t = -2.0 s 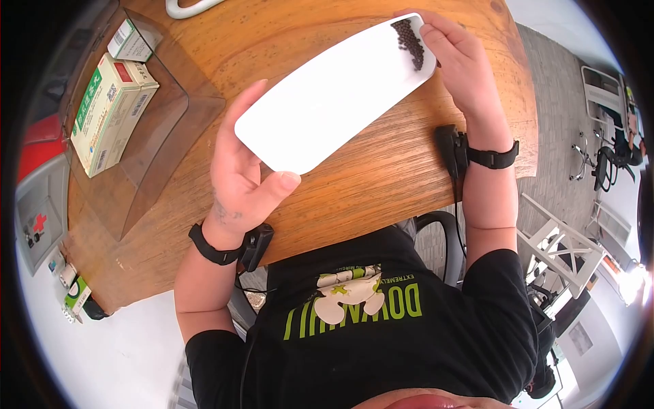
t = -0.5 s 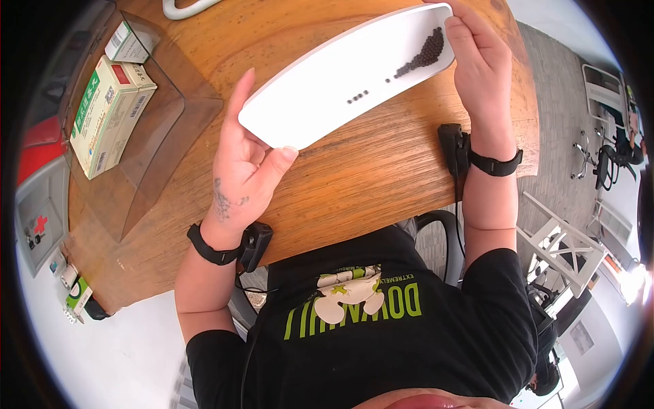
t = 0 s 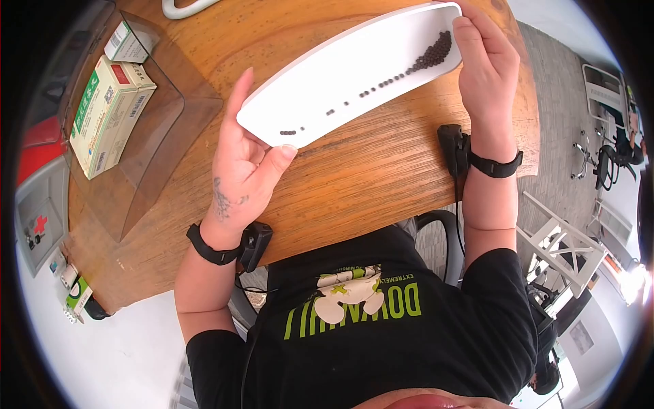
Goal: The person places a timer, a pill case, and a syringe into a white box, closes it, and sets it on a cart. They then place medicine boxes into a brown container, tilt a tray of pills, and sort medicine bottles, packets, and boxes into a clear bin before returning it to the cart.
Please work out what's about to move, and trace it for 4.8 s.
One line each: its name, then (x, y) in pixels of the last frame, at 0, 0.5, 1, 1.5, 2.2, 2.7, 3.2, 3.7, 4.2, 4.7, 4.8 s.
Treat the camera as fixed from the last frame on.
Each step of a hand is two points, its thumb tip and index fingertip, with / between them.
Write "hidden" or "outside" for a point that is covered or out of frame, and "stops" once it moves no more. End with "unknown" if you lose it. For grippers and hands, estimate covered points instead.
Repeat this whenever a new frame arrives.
white oblong tray of dark pills: (347, 72) (352, 70) (355, 68) (361, 66) (367, 66) (369, 65) (361, 66) (357, 69) (336, 78) (337, 84) (335, 85)
left hand: (293, 142)/(250, 75) (292, 140)/(249, 77) (284, 132)/(243, 70) (278, 128)/(247, 70) (267, 129)/(269, 78) (256, 130)/(273, 88) (253, 127)/(274, 88) (252, 130)/(273, 88) (243, 134)/(256, 94) (250, 135)/(258, 96) (252, 136)/(257, 97)
right hand: (456, 19)/(434, 1) (465, 22)/(444, 3) (475, 21)/(450, 4) (492, 25)/(461, 6) (530, 47)/outside (487, 27)/(461, 6) (500, 30)/(451, 10) (494, 28)/(446, 11) (438, 24)/(407, 32) (429, 27)/(405, 37) (425, 29)/(404, 41)

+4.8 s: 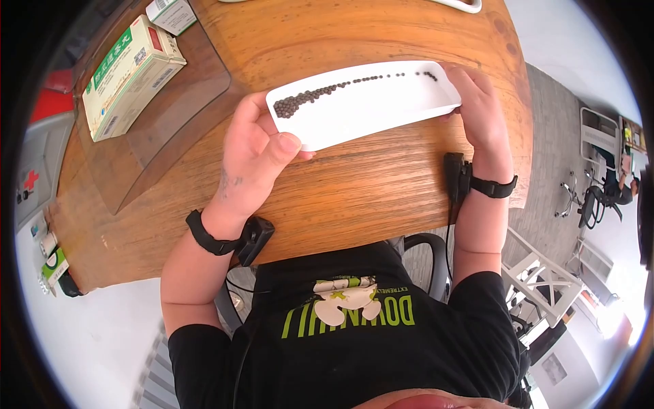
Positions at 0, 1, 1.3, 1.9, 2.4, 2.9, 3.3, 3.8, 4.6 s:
white oblong tray of dark pills: (366, 101) (359, 104) (359, 104) (356, 104) (364, 94) (367, 87) (369, 84) (374, 83) (381, 85)
left hand: (293, 130)/(291, 96) (306, 153)/(283, 86) (307, 153)/(282, 84) (311, 157)/(280, 75) (311, 144)/(286, 72) (304, 130)/(282, 69) (301, 126)/(272, 67) (301, 124)/(273, 67) (314, 139)/(275, 68)
right hand: (449, 66)/(427, 72) (436, 70)/(419, 68) (437, 70)/(419, 67) (435, 68)/(418, 63) (448, 61)/(435, 46) (457, 61)/(446, 42) (468, 61)/(456, 42) (470, 60)/(457, 43) (482, 62)/(463, 49)

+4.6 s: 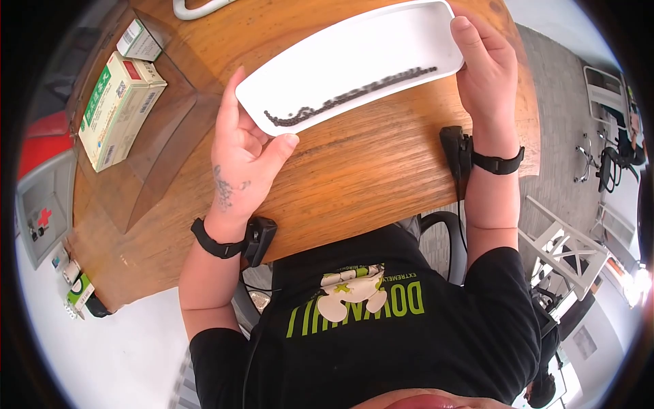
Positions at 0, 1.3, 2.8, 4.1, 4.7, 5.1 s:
white oblong tray of dark pills: (349, 64) (366, 69) (344, 84) (337, 88) (333, 93) (331, 94)
left hand: (293, 131)/(244, 71) (301, 139)/(274, 78) (285, 138)/(264, 100) (299, 146)/(259, 93) (302, 157)/(255, 93) (304, 161)/(252, 93)
right hand: (454, 19)/(432, 10) (501, 26)/(444, 8) (432, 21)/(406, 39) (415, 39)/(398, 42) (414, 42)/(400, 50) (412, 42)/(398, 49)

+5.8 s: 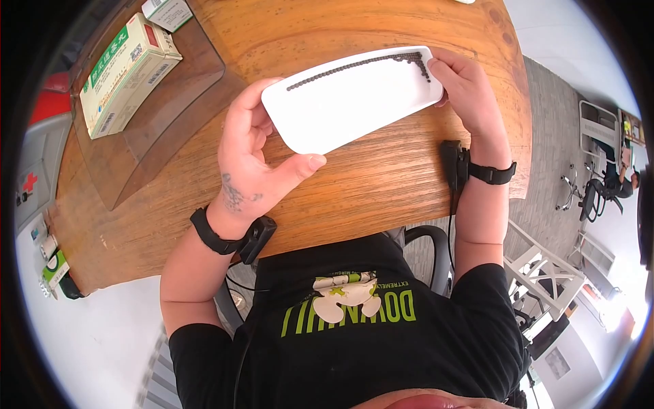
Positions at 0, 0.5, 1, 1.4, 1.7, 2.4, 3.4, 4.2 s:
white oblong tray of dark pills: (353, 97) (354, 95) (359, 87) (363, 80) (369, 78) (377, 77) (389, 80) (378, 84)
left hand: (325, 159)/(283, 79) (323, 153)/(285, 78) (321, 144)/(286, 74) (314, 134)/(285, 68) (314, 132)/(285, 68) (315, 133)/(278, 65) (319, 134)/(284, 69) (322, 134)/(295, 79)
right hand: (431, 59)/(414, 58) (433, 55)/(417, 58) (445, 50)/(430, 39) (455, 47)/(440, 31) (471, 50)/(456, 33) (488, 53)/(469, 32) (510, 58)/(470, 36) (472, 46)/(442, 42)

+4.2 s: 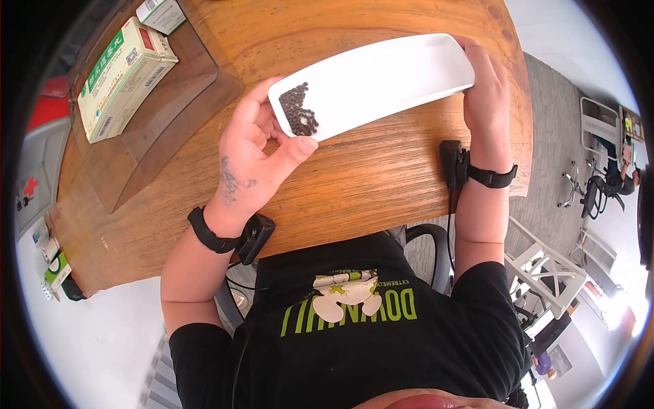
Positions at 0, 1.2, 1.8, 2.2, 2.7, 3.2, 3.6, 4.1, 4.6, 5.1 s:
white oblong tray of dark pills: (373, 83) (359, 92) (355, 94) (354, 95) (353, 96) (351, 96) (352, 96) (347, 96) (346, 97) (350, 92)
left hand: (316, 135)/(289, 79) (316, 141)/(281, 86) (315, 148)/(276, 88) (315, 148)/(276, 88) (319, 156)/(274, 88) (320, 155)/(274, 84) unknown
right hand: (469, 42)/(439, 38) (440, 47)/(419, 50) (438, 51)/(417, 56) (437, 51)/(415, 53) (435, 53)/(414, 53) (434, 53)/(413, 49) (432, 52)/(413, 48) (431, 54)/(413, 51) (429, 56)/(413, 52) (435, 49)/(421, 42)

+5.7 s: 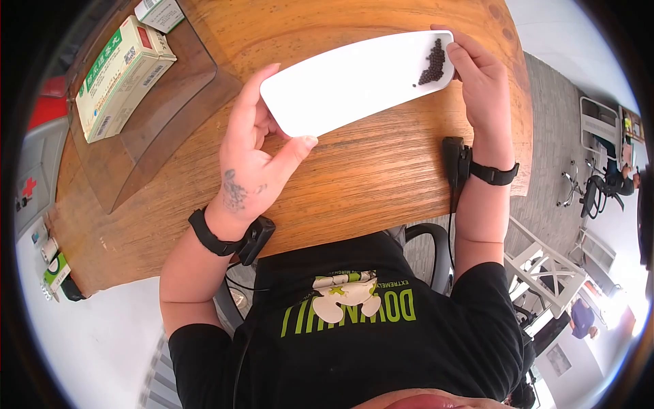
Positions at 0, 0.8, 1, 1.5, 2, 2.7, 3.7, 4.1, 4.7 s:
white oblong tray of dark pills: (358, 82) (380, 83) (379, 81) (375, 80) (369, 82) (353, 87) (151, 98) (132, 104) (133, 112)
left hand: (310, 135)/(274, 66) (313, 153)/(290, 97) (311, 151)/(287, 95) (317, 149)/(291, 92) (318, 152)/(274, 79) (307, 153)/(262, 73) (108, 193)/(49, 153) (102, 174)/(82, 107) (118, 170)/(105, 115)
right hand: (449, 42)/(435, 30) (467, 44)/(447, 30) (469, 43)/(448, 28) (465, 41)/(445, 28) (467, 43)/(445, 28) (450, 47)/(429, 33) outside (196, 23)/(198, 26) outside

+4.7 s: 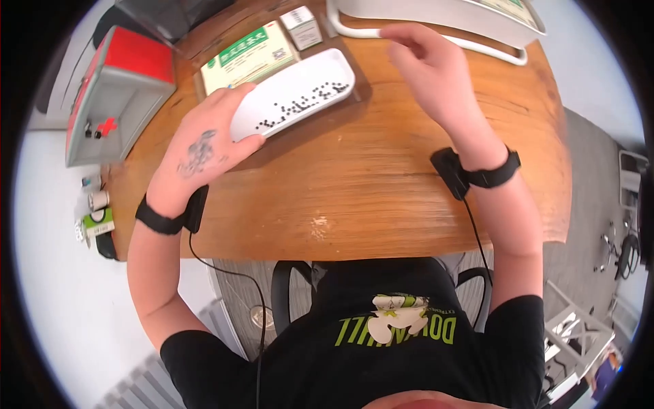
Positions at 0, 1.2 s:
white oblong tray of dark pills: (292, 96) (295, 118)
left hand: (254, 137)/(254, 89) (128, 17)/(124, 10)
right hand: (394, 48)/(384, 33) (374, 78)/(365, 75)

